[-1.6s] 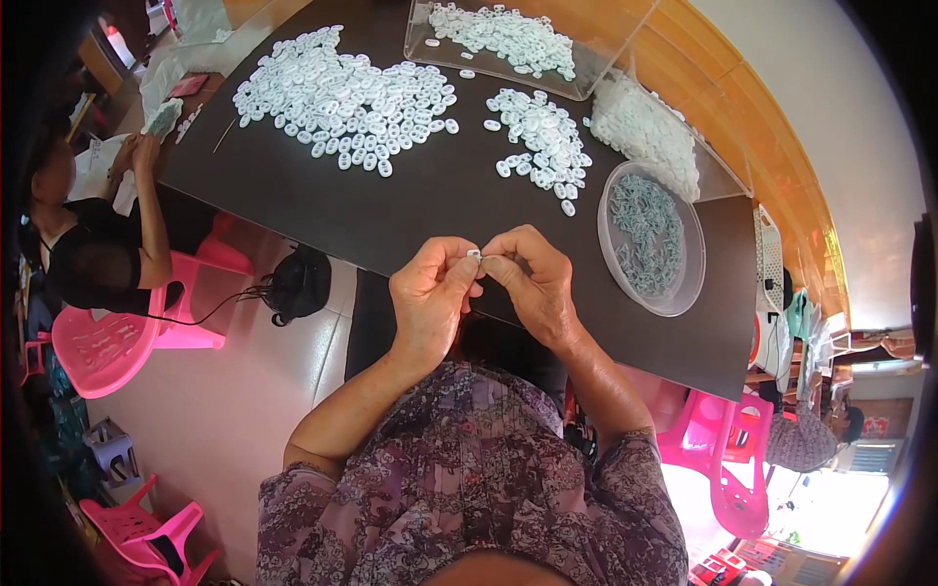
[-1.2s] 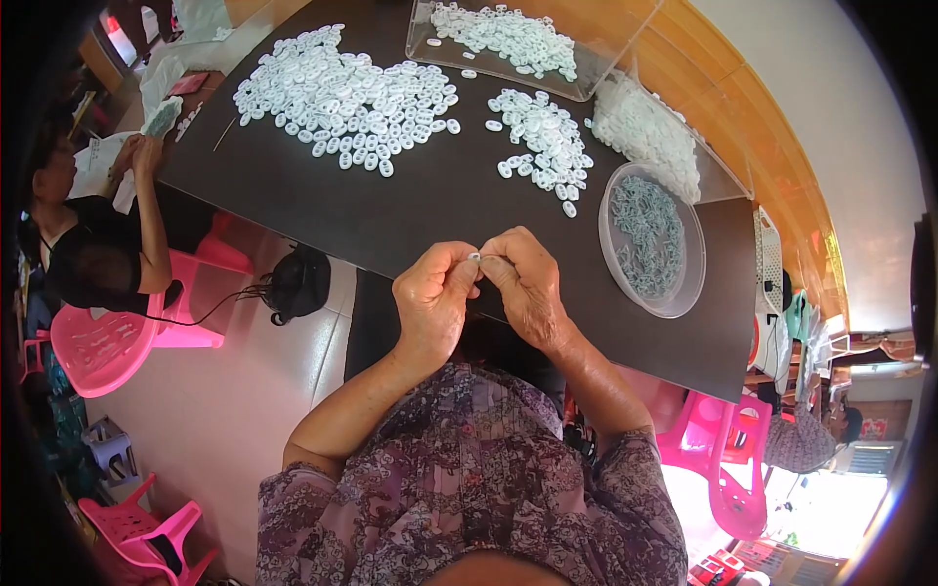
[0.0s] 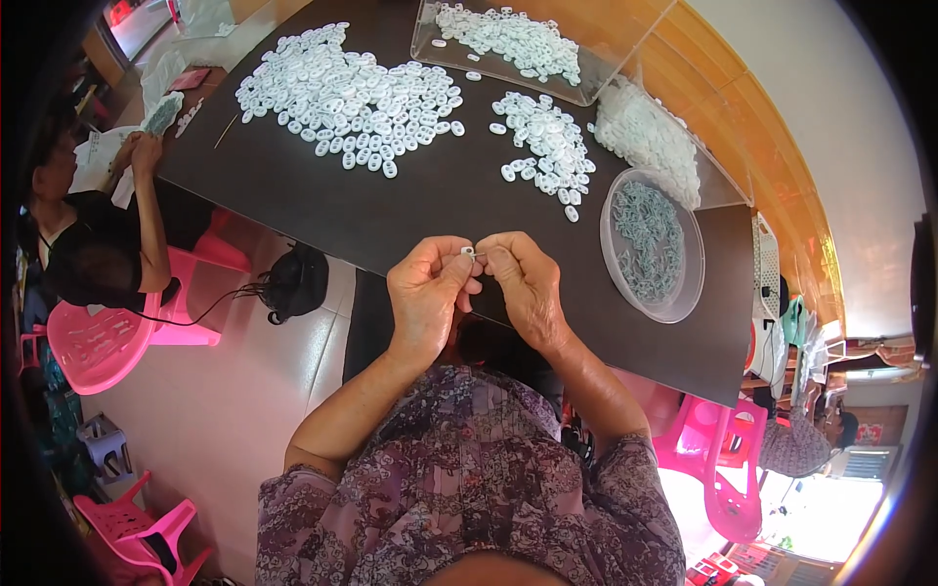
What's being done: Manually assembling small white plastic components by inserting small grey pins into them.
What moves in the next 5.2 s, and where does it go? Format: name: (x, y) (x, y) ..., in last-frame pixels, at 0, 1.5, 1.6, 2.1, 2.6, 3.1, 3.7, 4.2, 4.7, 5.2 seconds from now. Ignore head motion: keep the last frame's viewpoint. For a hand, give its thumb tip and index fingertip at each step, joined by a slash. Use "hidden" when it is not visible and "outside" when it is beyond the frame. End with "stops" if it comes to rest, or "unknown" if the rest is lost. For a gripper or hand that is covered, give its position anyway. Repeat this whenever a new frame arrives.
white oval plastic shell: (572, 214) hidden hidden (552, 237) (520, 247) (508, 247) (500, 259) (494, 251) (487, 251) (482, 252)
right hand: (491, 252)/(486, 254) (565, 223)/(566, 222) (564, 229)/(559, 224) (561, 244)/(561, 237) (519, 255)/(519, 239) (509, 246)/(498, 239) (506, 251)/(492, 245) (501, 249)/(490, 240) (495, 249)/(487, 242) (491, 255)/(488, 245)

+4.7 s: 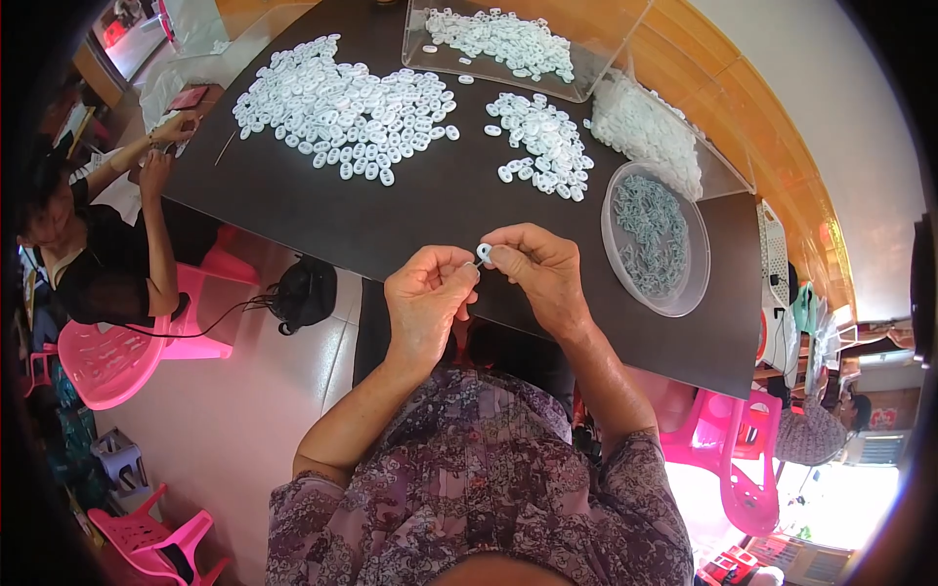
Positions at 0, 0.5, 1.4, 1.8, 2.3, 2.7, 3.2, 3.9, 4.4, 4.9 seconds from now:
small white plastic insert: (471, 265) hidden hidden (474, 270) (476, 275) (473, 277) (470, 281) (473, 284) (468, 285) (467, 294)
white oval plastic shell: (485, 253) (481, 255) (469, 259) (476, 260) (475, 265) (470, 272) (468, 269) (474, 272) (469, 275) (467, 283)
left hand: (471, 268)/(472, 259) (473, 269)/(472, 259) (465, 265)/(466, 244) (461, 263)/(467, 247) (463, 272)/(471, 250) (460, 279)/(468, 260) (457, 276)/(464, 254) (464, 277)/(472, 251) (454, 282)/(463, 264) (452, 290)/(456, 270)
right hand: (494, 251)/(486, 244) (491, 257)/(487, 247) (477, 277)/(477, 257) (479, 280)/(481, 252) (479, 282)/(483, 253) (476, 284)/(479, 260) (474, 286)/(477, 260) (476, 287)/(481, 258) (471, 289)/(478, 259) (455, 301)/(472, 265)

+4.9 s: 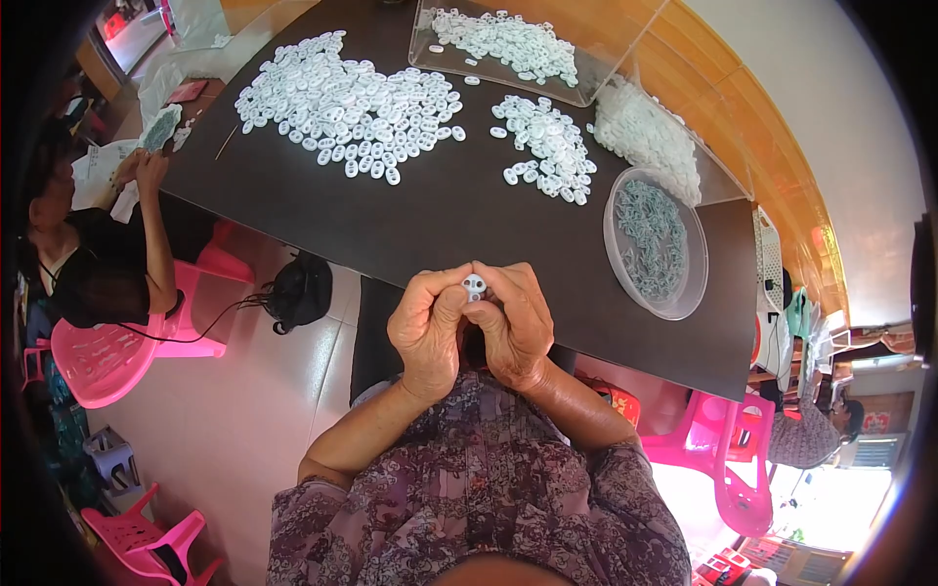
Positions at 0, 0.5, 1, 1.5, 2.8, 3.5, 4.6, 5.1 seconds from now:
right hand: (462, 302)/(480, 266) (460, 304)/(474, 267) (457, 305)/(472, 272) (463, 299)/(475, 272) (462, 299)/(476, 273) (464, 305)/(477, 271) (470, 298)/(475, 275) (481, 291)/(474, 277)

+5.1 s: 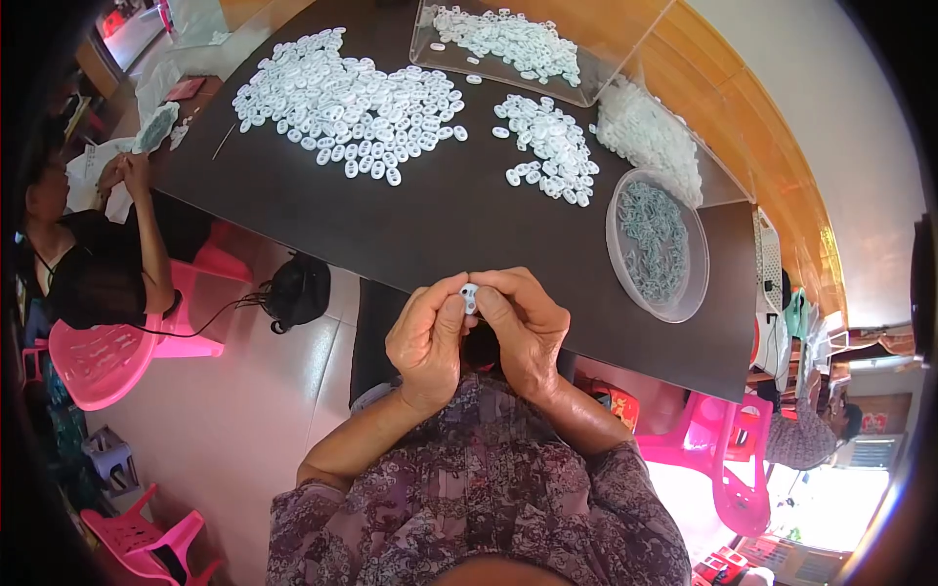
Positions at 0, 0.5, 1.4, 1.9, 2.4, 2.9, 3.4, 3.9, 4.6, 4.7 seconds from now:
right hand: (484, 294)/(477, 280) (485, 290)/(480, 276) (478, 294)/(478, 279) (471, 310)/(476, 273) (470, 311)/(477, 276) (471, 306)/(474, 272) (480, 299)/(476, 279) (479, 293)/(475, 278) (478, 291)/(473, 277) unknown

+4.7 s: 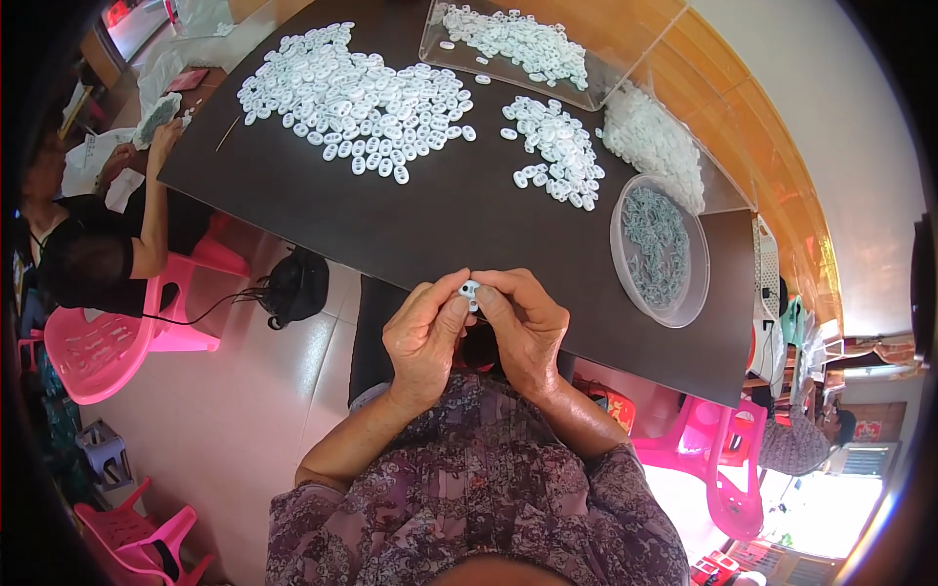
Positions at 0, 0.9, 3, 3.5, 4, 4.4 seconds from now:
white oval plastic shell: (470, 288) (481, 272) (493, 232) (491, 234) (491, 228) (498, 226)

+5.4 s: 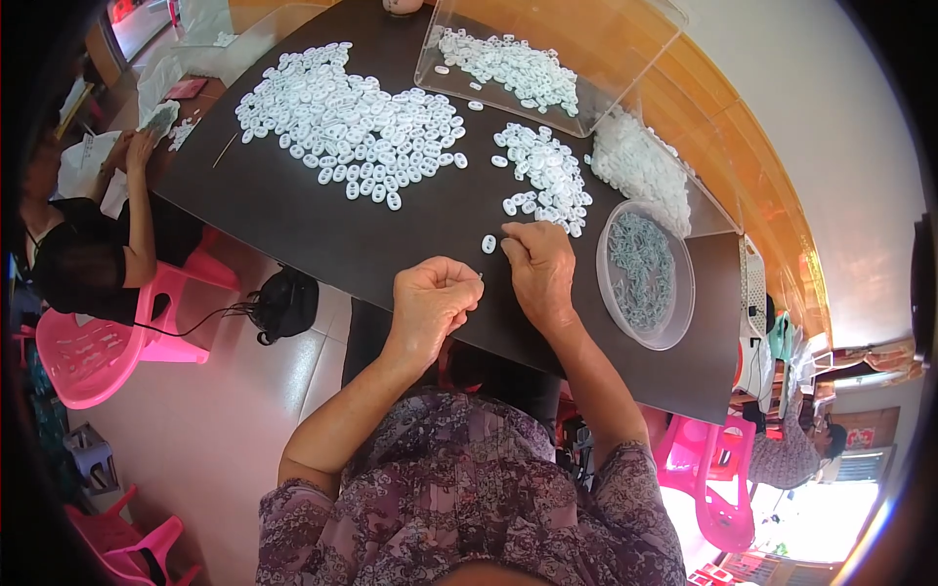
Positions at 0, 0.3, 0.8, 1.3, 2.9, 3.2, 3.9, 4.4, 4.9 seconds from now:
small white plastic insert: hidden hidden hidden (471, 291) (464, 303) (465, 305) (445, 284) (463, 295) (470, 305)
small grey pin: (481, 275) hidden hidden hidden (472, 303) (474, 305) (455, 277) (472, 288) (477, 298)
white oval plastic shell: (488, 243) (488, 243) (488, 243) (488, 243) (488, 243) (488, 243) (487, 243) (488, 270) (489, 287)
left hand: (479, 284)/(475, 285) (476, 285)/(473, 289) (473, 292)/(469, 291) (479, 293)/(482, 279) (464, 308)/(461, 286) (467, 309)/(464, 286) (447, 285)/(448, 267) (465, 296)/(467, 279) (472, 302)/(474, 289)
right hand: (511, 239)/(510, 230) (491, 283)/(490, 276) (484, 290)/(482, 280) (496, 293)/(493, 286) (480, 307)/(482, 295) (479, 306)/(479, 299) (488, 249)/(492, 235) (496, 270)/(493, 256) (500, 283)/(494, 276)

